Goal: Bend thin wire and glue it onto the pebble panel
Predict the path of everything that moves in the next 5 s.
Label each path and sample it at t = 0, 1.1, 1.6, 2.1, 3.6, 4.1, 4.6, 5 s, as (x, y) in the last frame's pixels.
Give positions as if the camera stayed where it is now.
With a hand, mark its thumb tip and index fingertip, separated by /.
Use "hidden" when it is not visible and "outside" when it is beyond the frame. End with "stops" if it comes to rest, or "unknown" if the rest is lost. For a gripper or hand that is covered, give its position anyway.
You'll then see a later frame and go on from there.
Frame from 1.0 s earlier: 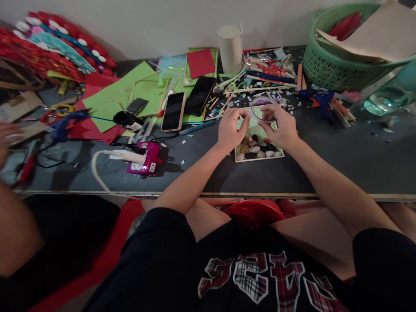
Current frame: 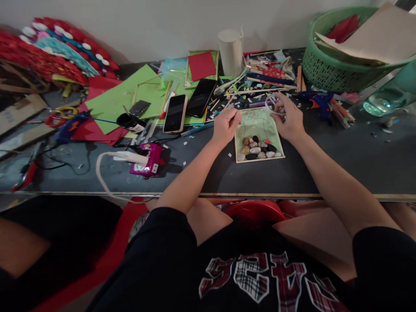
white tape roll: (276, 105) (271, 103) hidden hidden (291, 108) stops
left hand: (241, 111)/(240, 123) (241, 109)/(242, 103) (255, 122)/(254, 120) (258, 123)/(256, 124) (247, 128)/(258, 123) (230, 107)/(233, 93) (231, 109)/(233, 105) (233, 106)/(229, 105)
right hand: (269, 114)/(272, 95) (265, 116)/(264, 102) (259, 123)/(255, 119) (262, 126)/(262, 126) (259, 121)/(261, 122) (290, 104)/(280, 99) (276, 108)/(272, 106) (276, 110)/(274, 103)

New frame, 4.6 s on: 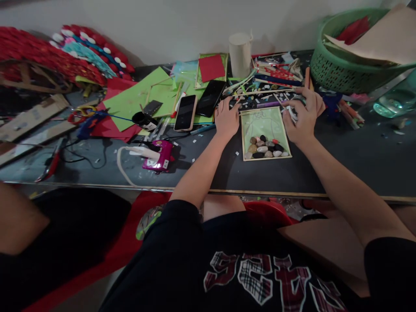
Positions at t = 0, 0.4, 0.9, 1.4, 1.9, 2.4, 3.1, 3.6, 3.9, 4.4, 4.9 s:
small gray pebble: hidden hidden (259, 129) (262, 124) (265, 121) (265, 121) (269, 136) (269, 136) (268, 137) (268, 138) (262, 138)
left hand: (239, 110)/(240, 107) (241, 107)/(236, 107) (266, 131)/(262, 127) (266, 126)/(261, 119) (262, 124)/(260, 121) (265, 126)/(267, 117) (267, 135)/(269, 136) (268, 138)/(268, 138) (258, 137)/(269, 141) (250, 127)/(263, 128) (256, 127)/(265, 126)
right hand: (284, 109)/(279, 107) (283, 111)/(282, 105) (271, 120)/(271, 112) (265, 125)/(267, 110) (265, 123)/(271, 101) (266, 122)/(272, 99) (269, 141)/(264, 119) (269, 140)/(264, 121) (268, 140)/(264, 121) (269, 140)/(263, 123) (268, 138)/(262, 114)

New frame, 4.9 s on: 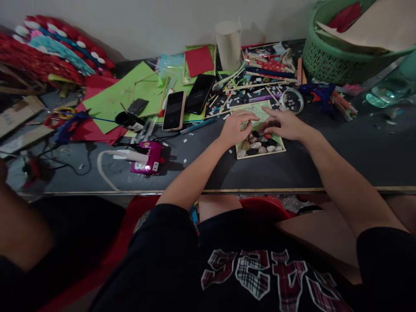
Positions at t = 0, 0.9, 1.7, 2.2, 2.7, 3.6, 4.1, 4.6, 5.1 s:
small gray pebble: (256, 133) (256, 132) (259, 121) (258, 119) (257, 119) (257, 120) (258, 121) (260, 119) (261, 117)
left hand: (250, 122)/(258, 121) (253, 123)/(260, 125) (261, 126)/(260, 118) (259, 124)/(258, 116) (258, 123)/(256, 116) (258, 125)/(260, 117) (260, 126)/(265, 116) (260, 127)/(265, 115) (260, 122)/(261, 112)
right hand: (262, 133)/(255, 108) (262, 134)/(256, 108) (261, 115)/(261, 101) (257, 120)/(259, 121) (257, 118)/(259, 120) (255, 123)/(258, 123) (257, 122)/(261, 130) (258, 122)/(262, 130) (263, 115)/(260, 127)

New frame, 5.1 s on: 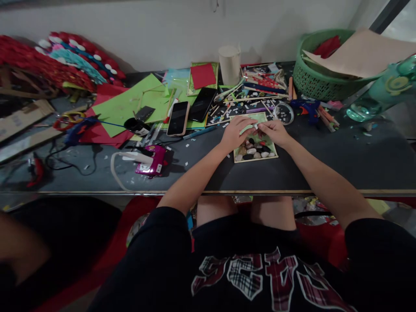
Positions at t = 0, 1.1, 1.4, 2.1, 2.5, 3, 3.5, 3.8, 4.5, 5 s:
left hand: (255, 131)/(257, 122) (255, 131)/(252, 124) (255, 131)/(252, 126) (255, 132)/(253, 129) (254, 133)/(251, 129) (254, 134)/(251, 127) (254, 134)/(251, 128) stops
right hand: (258, 125)/(255, 135) (254, 129)/(254, 132) (253, 130)/(255, 133) (255, 131)/(251, 131) (253, 132)/(250, 130) (254, 132)/(250, 130) (255, 132)/(252, 130) (254, 134)/(253, 130) (253, 134)/(252, 130) (254, 133)/(250, 128)

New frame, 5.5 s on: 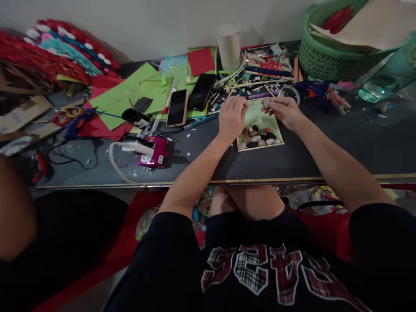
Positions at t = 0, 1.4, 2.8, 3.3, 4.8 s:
small gray pebble: (266, 104) (261, 125) stops
left hand: (245, 108)/(247, 106) (243, 106)/(239, 108) (242, 108)/(240, 112) (243, 109)/(246, 109) (220, 97)/(223, 98)
right hand: (266, 105)/(261, 107) (259, 125)/(257, 125) (257, 122)/(259, 124) (257, 121)/(259, 124) (264, 108)/(262, 109)

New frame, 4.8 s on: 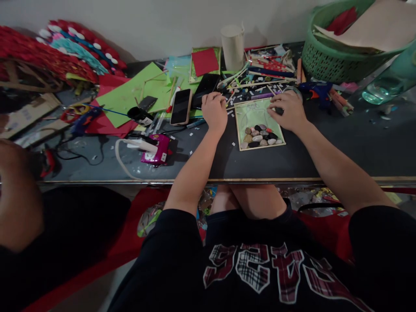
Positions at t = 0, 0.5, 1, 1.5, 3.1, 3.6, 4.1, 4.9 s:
left hand: (223, 97)/(226, 98) (229, 98)/(234, 98) (247, 111)/(249, 109) (229, 100)/(228, 100) (234, 98)/(230, 104) (232, 98)/(232, 102) (232, 101)/(235, 101) (236, 106)/(238, 105)
right hand: (266, 108)/(264, 109) (261, 115)/(254, 101) (261, 115)/(253, 100) (260, 117)/(255, 110) unknown

